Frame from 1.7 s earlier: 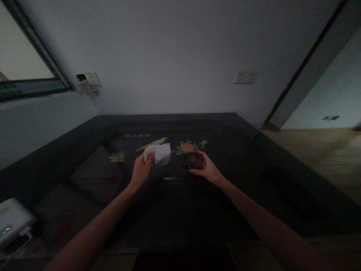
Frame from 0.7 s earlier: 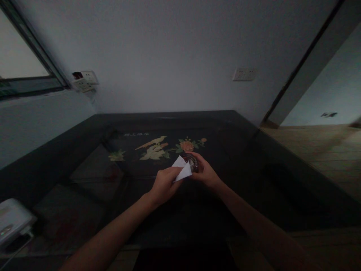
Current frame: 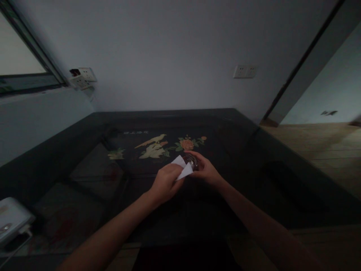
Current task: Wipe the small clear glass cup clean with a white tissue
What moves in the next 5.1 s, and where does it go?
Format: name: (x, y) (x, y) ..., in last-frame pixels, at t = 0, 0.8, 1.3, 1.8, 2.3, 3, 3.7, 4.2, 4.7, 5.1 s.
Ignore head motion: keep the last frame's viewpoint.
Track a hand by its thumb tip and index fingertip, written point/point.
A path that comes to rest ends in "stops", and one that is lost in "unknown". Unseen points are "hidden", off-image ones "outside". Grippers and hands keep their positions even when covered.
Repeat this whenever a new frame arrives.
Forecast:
left hand: (183, 176)/(186, 175) (183, 166)/(184, 178) (184, 173)/(188, 171) (182, 167)/(183, 177) (183, 170)/(181, 177) (185, 170)/(183, 174) (184, 170)/(181, 176) (183, 172)/(186, 167) (185, 170)/(184, 174) (185, 176)/(190, 168)
right hand: (189, 177)/(185, 152) (190, 175)/(187, 151) (190, 166)/(189, 149) (187, 172)/(188, 149) (186, 172)/(190, 148) (183, 176)/(191, 152) (191, 162)/(186, 151) (192, 160)/(190, 148) (190, 168)/(190, 149) (195, 163)/(192, 147)

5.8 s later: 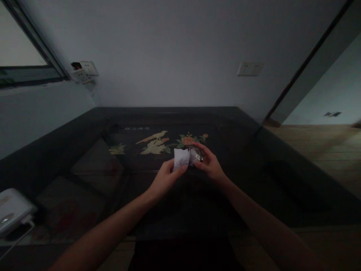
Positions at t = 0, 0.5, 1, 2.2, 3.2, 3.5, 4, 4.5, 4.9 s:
small clear glass cup: (195, 155) (197, 152) (196, 156) (194, 162) (194, 164) (193, 162) (193, 162) (194, 162) (193, 164)
white tissue: (181, 158) (185, 155) (183, 160) (189, 165) (188, 167) (188, 165) (187, 164) (187, 164) (187, 167)
left hand: (187, 165)/(191, 163) (188, 171)/(193, 163) (190, 168)/(193, 166) (197, 180)/(196, 180) (196, 183)/(194, 179) (192, 178)/(192, 175) (194, 173)/(197, 170) (190, 177)/(193, 172) (194, 177)/(193, 178)
right hand: (195, 163)/(193, 144) (201, 155)/(195, 143) (196, 161)/(193, 145) (198, 153)/(188, 151) (198, 152)/(187, 152) stops

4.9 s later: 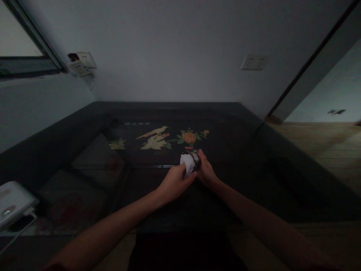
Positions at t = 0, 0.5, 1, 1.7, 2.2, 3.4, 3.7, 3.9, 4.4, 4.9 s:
left hand: (195, 173)/(194, 173) (192, 178)/(193, 168) (195, 179)/(191, 177) (188, 174)/(190, 171) (195, 171)/(198, 168) (194, 171)/(196, 170) (188, 174)/(190, 174) (186, 172)/(191, 170) (193, 168)/(196, 165) (187, 173)/(189, 171)

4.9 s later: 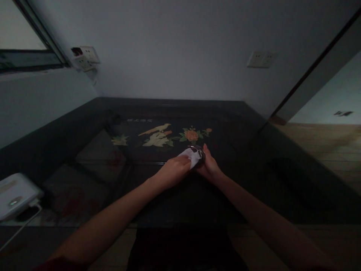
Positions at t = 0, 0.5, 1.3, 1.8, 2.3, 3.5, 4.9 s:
left hand: (190, 170)/(192, 169) (190, 162)/(187, 164) (194, 172)/(191, 174) (192, 173)/(190, 173) (198, 169)/(197, 174) (199, 178)/(195, 175) (191, 173)/(195, 169)

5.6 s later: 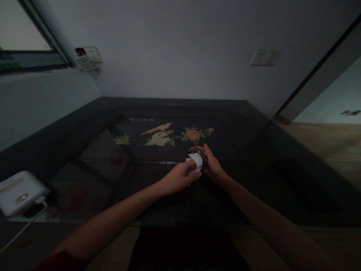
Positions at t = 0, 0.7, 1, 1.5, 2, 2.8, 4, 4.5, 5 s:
left hand: (200, 174)/(199, 175) (190, 172)/(196, 166) (194, 175)/(194, 179) (190, 175)/(193, 178) (190, 173)/(195, 172) (190, 176)/(193, 176) stops

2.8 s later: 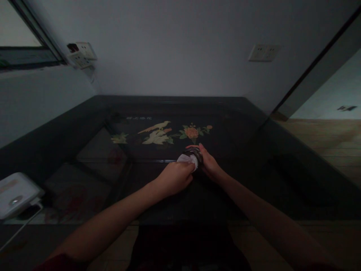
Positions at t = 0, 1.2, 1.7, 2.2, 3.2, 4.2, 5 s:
left hand: (189, 174)/(192, 174) (190, 174)/(193, 173) (192, 175)/(194, 173) (191, 173)/(193, 175) (193, 165)/(195, 171) (193, 163)/(195, 168) (190, 173)/(193, 174)

